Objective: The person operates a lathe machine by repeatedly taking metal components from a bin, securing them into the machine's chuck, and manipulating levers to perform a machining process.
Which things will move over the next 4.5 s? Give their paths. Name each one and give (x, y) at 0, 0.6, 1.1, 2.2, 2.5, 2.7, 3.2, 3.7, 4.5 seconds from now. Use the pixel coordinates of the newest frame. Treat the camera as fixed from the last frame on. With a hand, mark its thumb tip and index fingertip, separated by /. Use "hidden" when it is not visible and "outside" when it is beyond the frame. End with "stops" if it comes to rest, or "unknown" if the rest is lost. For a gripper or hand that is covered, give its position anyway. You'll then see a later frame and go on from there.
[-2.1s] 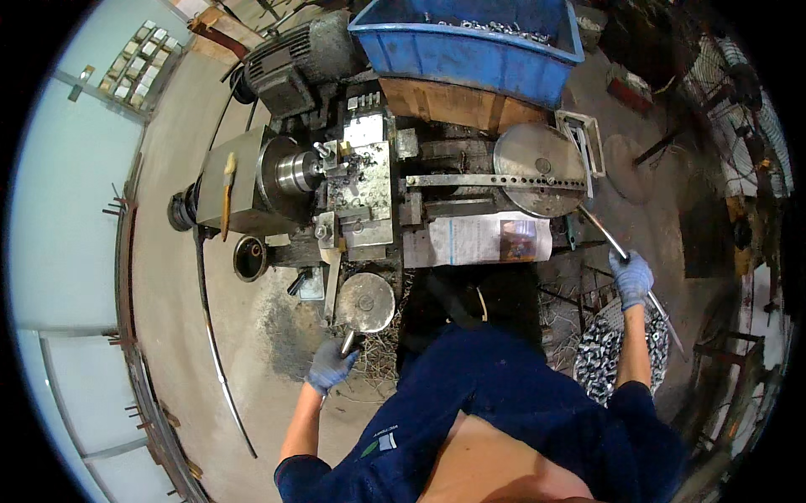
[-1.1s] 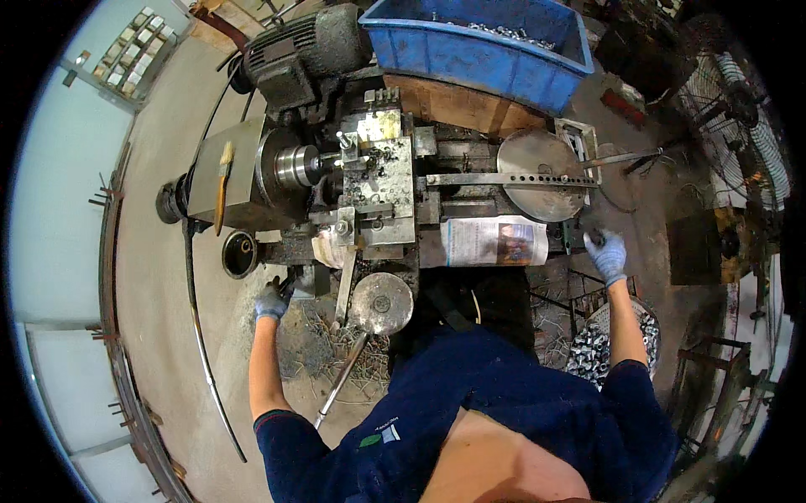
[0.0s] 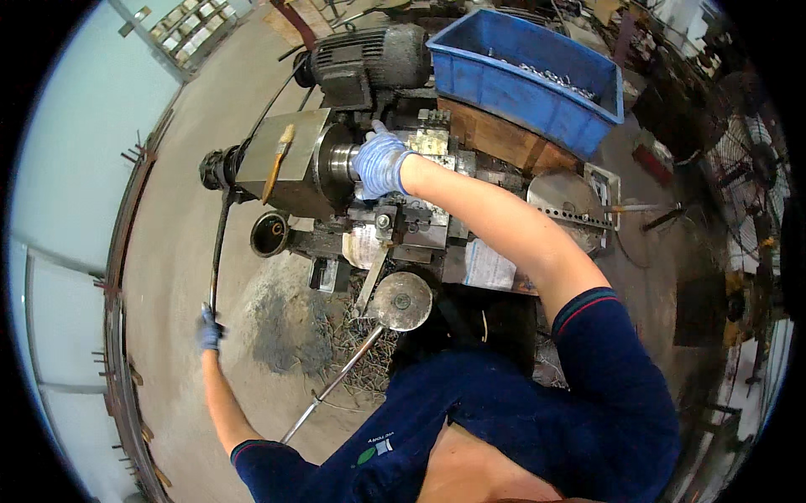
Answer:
long curved metal lever: (212, 302) (232, 291) (228, 274) (221, 276) (230, 286) (231, 287) (237, 324) (232, 303) (213, 291)
small shiny metal fitting: (361, 162) (383, 125) (558, 89) hidden hidden hidden hidden hidden hidden
small shiny metal fitting: hidden hidden hidden (625, 356) (646, 307) (528, 221) (373, 162) (368, 160) (376, 164)
left hand: (205, 303)/(213, 312) (245, 316)/(243, 320) (237, 286)/(237, 288) (233, 289)/(232, 292) (239, 293)/(239, 294) (243, 293)/(241, 293) (250, 337)/(241, 336) (240, 324)/(234, 321) (316, 281)/(310, 274)
right hand: (365, 193)/(372, 168) (383, 137)/(418, 131) (562, 105)/(574, 95) (630, 354)/(637, 359) (642, 307)/(640, 310) (528, 241)/(530, 217) (369, 194)/(383, 164) (359, 186)/(369, 155) (488, 180)/(496, 158)

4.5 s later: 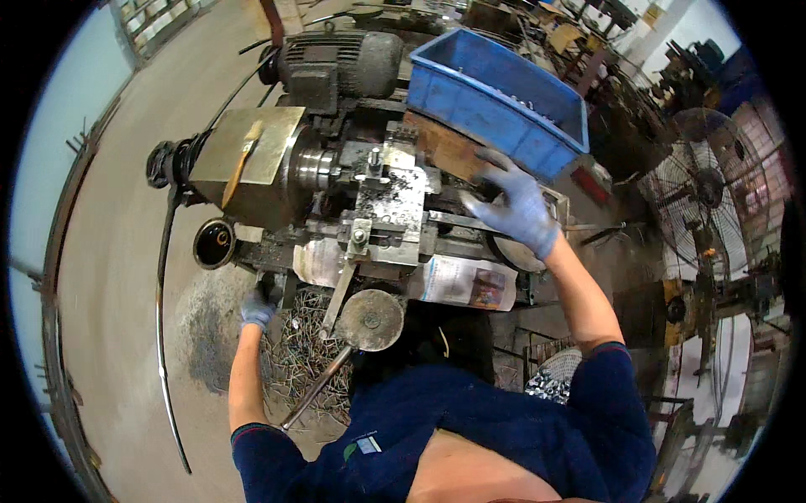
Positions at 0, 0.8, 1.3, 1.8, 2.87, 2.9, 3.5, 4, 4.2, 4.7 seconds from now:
long curved metal lever: (160, 314) (160, 314) (160, 314) (160, 314) (160, 314) (160, 314) (160, 314) (179, 328) (180, 321) (176, 281)
steel lever on large disc: (592, 226) (601, 244) (583, 319) (592, 304) (600, 233) stops
small shiny metal fitting: (338, 171) (338, 171) (338, 171) (338, 171) (338, 171) (338, 171) (338, 171) (329, 171) (331, 168) (542, 112)
left hand: (260, 296)/(253, 287) (305, 357)/(300, 340) (327, 369)/(326, 355) (325, 371)/(325, 363) (273, 290)/(262, 293) (271, 290)/(261, 290) (178, 278)/(172, 274) (177, 340)/(183, 356) (191, 337)/(190, 351) (181, 296)/(181, 302)
right hand: (470, 200)/(477, 179) (591, 249)/(603, 239) (575, 314)/(584, 320) (584, 295)/(592, 300) (557, 298)/(565, 297) (556, 296)/(563, 296) (379, 186)/(391, 163) (331, 203)/(343, 178) (334, 194)/(347, 172) (545, 125)/(559, 112)

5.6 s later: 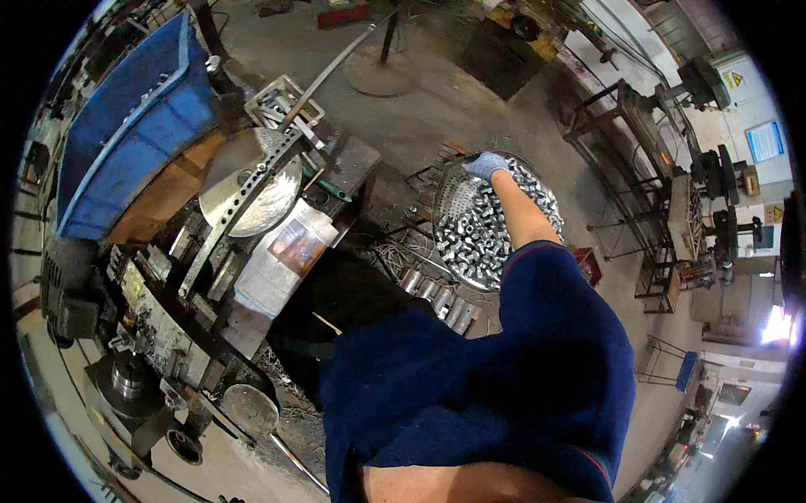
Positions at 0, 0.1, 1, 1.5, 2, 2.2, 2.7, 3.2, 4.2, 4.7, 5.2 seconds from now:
long curved metal lever: (183, 487) (189, 493) outside outside outside outside outside outside stops
steel lever on large disc: (334, 65) (334, 65) (334, 65) (334, 65) (334, 65) (334, 65) (334, 65) (334, 65) (438, 141) (408, 137) (322, 72)
small shiny metal fitting: hidden (459, 175) (189, 357) (150, 363) (136, 347) (139, 342) (137, 359) stops
left hand: (217, 496)/(227, 495) (221, 500)/(230, 499) (175, 395)/(199, 374) (168, 460)/(169, 447) outside outside outside (233, 426)/(227, 429) (269, 442)/(265, 439) (265, 444)/(262, 442) (235, 427)/(226, 428)
right hand: (466, 168)/(480, 163) (458, 174)/(472, 166) (233, 419)/(206, 402) (173, 405)/(149, 369) (151, 392)/(139, 359) (150, 393)/(137, 357) (146, 399)/(136, 366) (279, 122)/(292, 99) (432, 144)/(448, 137) (401, 142)/(409, 126) (318, 108)/(319, 74)

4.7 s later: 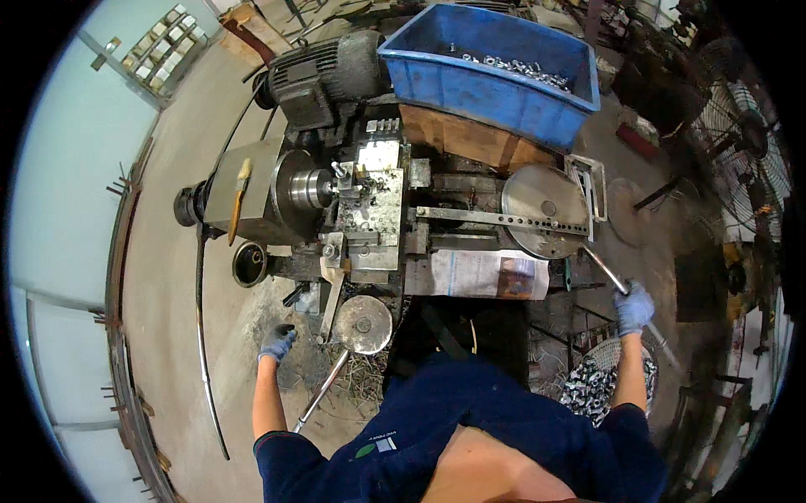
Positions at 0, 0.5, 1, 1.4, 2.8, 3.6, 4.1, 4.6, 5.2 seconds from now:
long curved metal lever: (200, 333) (200, 333) (200, 333) (200, 333) (200, 317) (218, 273) (214, 317) (210, 327) (217, 344)
steel lever on large disc: (627, 293) (628, 195) (634, 203) stops
small shiny metal fitting: (332, 187) (332, 187) (332, 187) (332, 187) (479, 58) hidden hidden hidden hidden
small shiny metal fitting: hidden hidden hidden hidden hidden (628, 356) (634, 343) (339, 207) (317, 178)
left hand: (294, 331)/(293, 326) (294, 297)/(286, 288) (308, 293)/(300, 293) (237, 293)/(235, 284) (227, 316)/(228, 316) (219, 307)/(222, 310) (220, 318)/(220, 318) (228, 326)/(227, 322) (234, 351)/(233, 350)
right hand: (618, 290)/(631, 285) (599, 210)/(620, 189) (606, 243)/(620, 239) (348, 206)/(359, 177) (459, 68)/(489, 61) (627, 350)/(635, 354) (630, 340)/(632, 343) (353, 231)/(357, 196) (305, 205)/(321, 183)

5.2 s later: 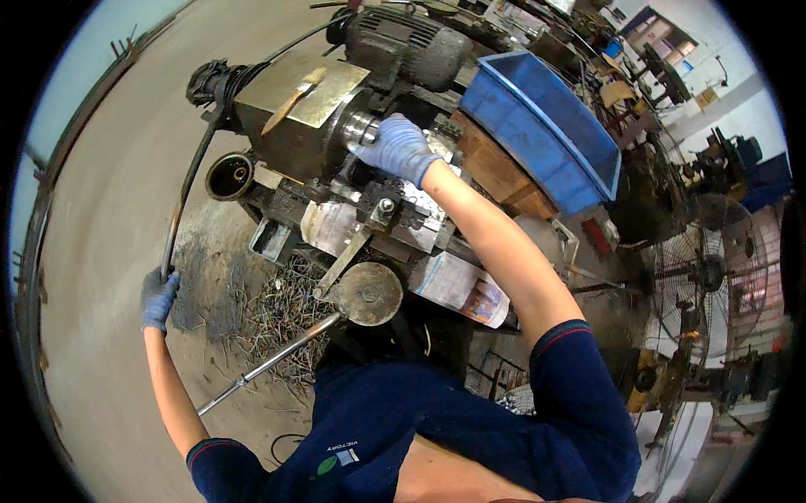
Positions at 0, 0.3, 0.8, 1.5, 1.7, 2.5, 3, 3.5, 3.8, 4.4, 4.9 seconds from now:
long curved metal lever: (167, 254) (147, 236) (148, 220) (148, 220) (148, 220) (148, 220) (148, 220) (148, 220) (148, 220) (148, 220) (172, 226)
steel lever on large disc: (597, 278) (597, 278) (597, 278) (601, 282) (598, 294) (564, 356) (599, 278) stops
steel lever on small disc: (268, 365) (268, 365) (268, 365) (268, 365) (268, 365) (286, 337) (288, 343) (283, 358) stops
small shiny metal fitting: (380, 133) (383, 136) (384, 147) (384, 147) (384, 147) (384, 147) (384, 147) (384, 147) (384, 147) (373, 141) (356, 138)
left hand: (175, 271)/(172, 269) (143, 252)/(140, 248) (175, 208)/(170, 201) (248, 253)/(246, 240) (275, 286)/(272, 270) (304, 335)/(296, 324) (302, 341)/(301, 328) (260, 233)/(249, 220) (274, 237)/(263, 233) (151, 195)/(148, 187) (177, 258)/(165, 260)
right hand: (355, 151)/(376, 140) (360, 142)/(366, 133) (419, 150)/(433, 145) (587, 292)/(601, 277) (586, 297)/(599, 290) (553, 349)/(558, 358) (583, 273)/(600, 271) (542, 322)/(554, 323) (545, 323)/(552, 325) (372, 168)/(388, 147) (362, 175)/(364, 151)

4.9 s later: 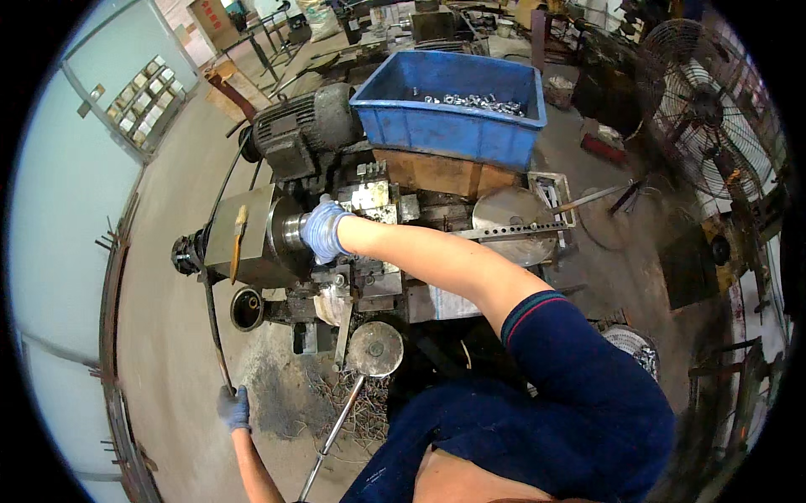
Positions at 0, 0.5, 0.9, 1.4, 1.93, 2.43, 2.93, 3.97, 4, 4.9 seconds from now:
long curved metal lever: (223, 367) (219, 342) (203, 325) (201, 317) (222, 396) (222, 396) (222, 396) (197, 373) (196, 375) (204, 376)
small shiny metal fitting: (310, 230) (439, 102) hidden hidden hidden hidden hidden hidden hidden hidden
small shiny metal fitting: hidden hidden hidden (603, 352) (617, 293) (399, 257) (338, 215) (344, 213) (341, 213) (336, 223)
left hand: (240, 388)/(232, 393) (233, 359)/(232, 360) (225, 350)/(225, 354) (223, 335)/(224, 340) (230, 338)/(225, 325) (367, 270)/(385, 273) (256, 314)/(258, 304) (197, 380)/(194, 378) (197, 381)/(194, 378) (293, 366)/(288, 358)
right hand: (322, 261)/(316, 240) (428, 115)/(453, 107) (613, 199)/(620, 187) (610, 346)/(618, 352) (615, 289)/(612, 302) (386, 308)/(383, 296) (321, 264)/(336, 232) (309, 248)/(321, 230) (308, 249)/(319, 231) (591, 209)/(596, 187)

